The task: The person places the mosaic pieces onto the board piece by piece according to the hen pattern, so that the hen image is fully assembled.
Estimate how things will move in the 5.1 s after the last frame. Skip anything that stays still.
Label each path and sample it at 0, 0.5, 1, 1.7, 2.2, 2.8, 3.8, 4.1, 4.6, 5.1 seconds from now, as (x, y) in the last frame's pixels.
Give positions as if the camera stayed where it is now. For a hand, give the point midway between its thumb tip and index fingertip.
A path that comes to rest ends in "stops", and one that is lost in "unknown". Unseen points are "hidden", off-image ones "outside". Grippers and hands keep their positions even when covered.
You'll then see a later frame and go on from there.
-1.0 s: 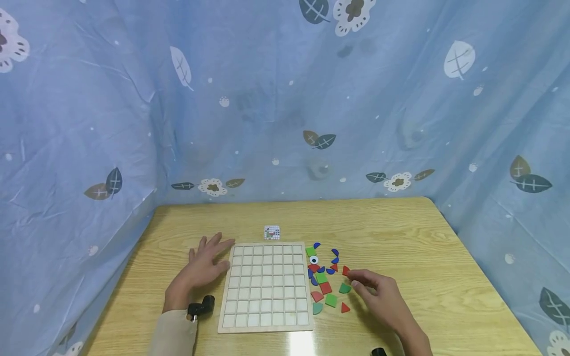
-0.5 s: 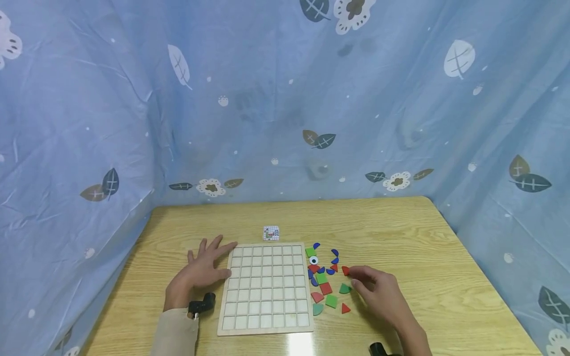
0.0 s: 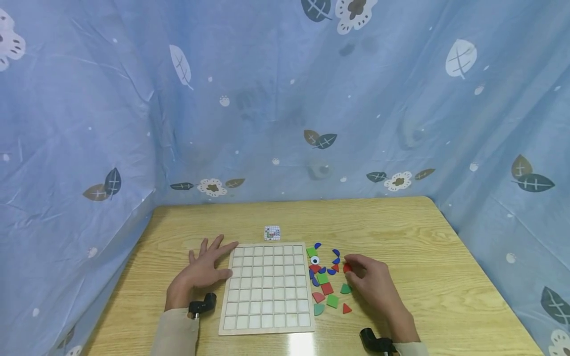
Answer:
red quarter-circle mosaic piece: (347, 269) (347, 269) (347, 273) (346, 274) (313, 261) (254, 254) (246, 261) stops
right hand: (348, 267) (347, 267) (348, 273) (347, 274) (316, 261) (256, 254) (244, 261) (246, 259) (296, 264) (333, 262)

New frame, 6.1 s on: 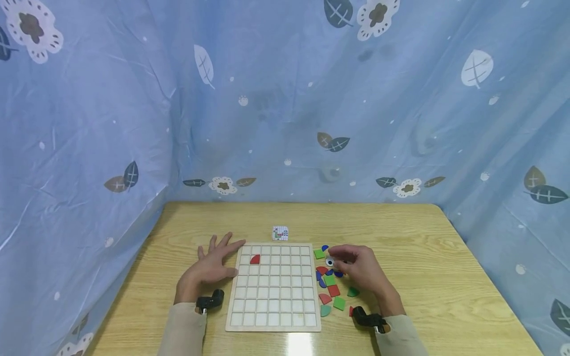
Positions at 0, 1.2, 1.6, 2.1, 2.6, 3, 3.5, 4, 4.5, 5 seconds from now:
white eye mosaic piece: (330, 262) (329, 261) (329, 261) (328, 259) (297, 261) (271, 264) (253, 268) stops
right hand: (332, 260) (331, 260) (330, 261) (327, 260) (298, 261) (270, 264) (252, 268) (249, 269) (249, 270) (294, 275)

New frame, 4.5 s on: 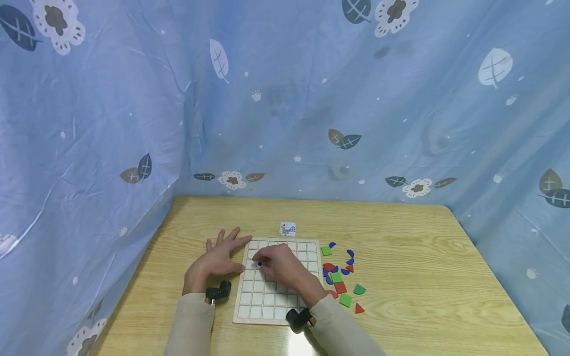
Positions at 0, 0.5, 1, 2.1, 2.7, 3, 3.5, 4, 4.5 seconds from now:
small red triangle mosaic piece: hidden hidden (351, 267) (351, 267) (325, 259) (288, 259) (254, 260) (251, 263) (250, 263)
right hand: (257, 265) (302, 271) (365, 271) (352, 268) (327, 260) (289, 261) (253, 262) (248, 265) (246, 266)

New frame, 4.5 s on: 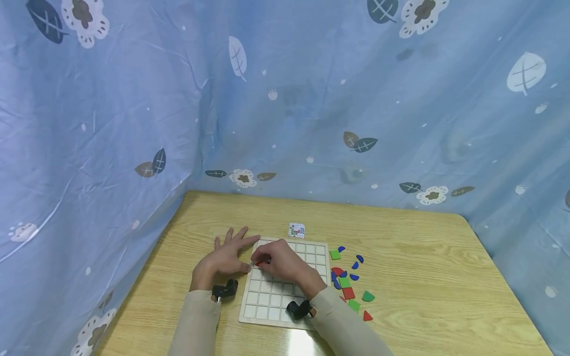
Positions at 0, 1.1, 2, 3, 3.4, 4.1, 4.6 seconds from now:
green square mosaic piece: (354, 306) (354, 306) (354, 306) (354, 306) (357, 304) (301, 281) (273, 275)
right hand: (254, 266) (297, 272) (380, 302) (358, 310) (360, 306) (306, 282) (274, 274)

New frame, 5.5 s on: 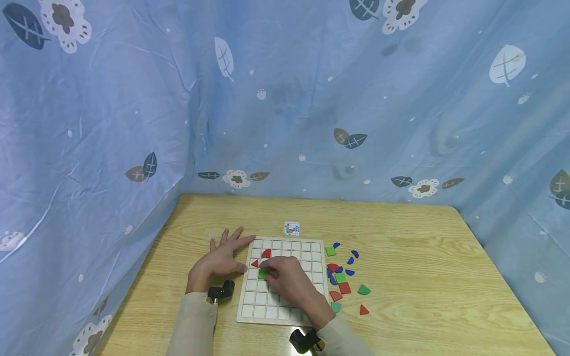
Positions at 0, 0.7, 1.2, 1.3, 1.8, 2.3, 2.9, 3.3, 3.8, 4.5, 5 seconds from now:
green square mosaic piece: (330, 251) (330, 251) (330, 251) (330, 251) (330, 251) (330, 251) (331, 250) (331, 251) (332, 252) (320, 276) (284, 283)
right hand: (262, 275) (271, 275) (320, 269) (331, 267) (351, 258) (336, 252) (336, 251) (332, 251) (335, 251) (323, 277) (287, 284)

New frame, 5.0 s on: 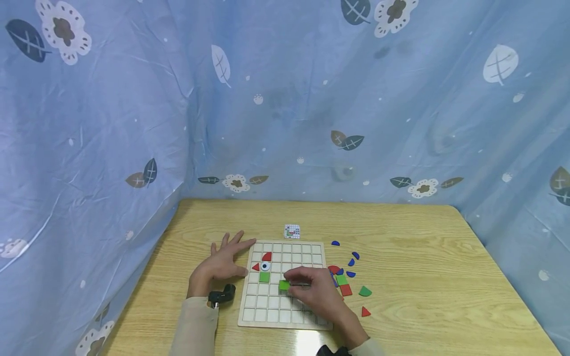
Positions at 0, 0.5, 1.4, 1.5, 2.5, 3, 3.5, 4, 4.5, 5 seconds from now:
green square mosaic piece: (284, 286) (265, 288) stops
dark green quarter-circle mosaic piece: (365, 292) (365, 292) (365, 292) (365, 292) (365, 292) (365, 292) (365, 292) (366, 296) (365, 294) (333, 293)
right hand: (287, 286) (265, 289) (261, 291) (261, 290) (313, 304) (367, 293) (364, 290) (369, 297) (369, 295) (337, 296)

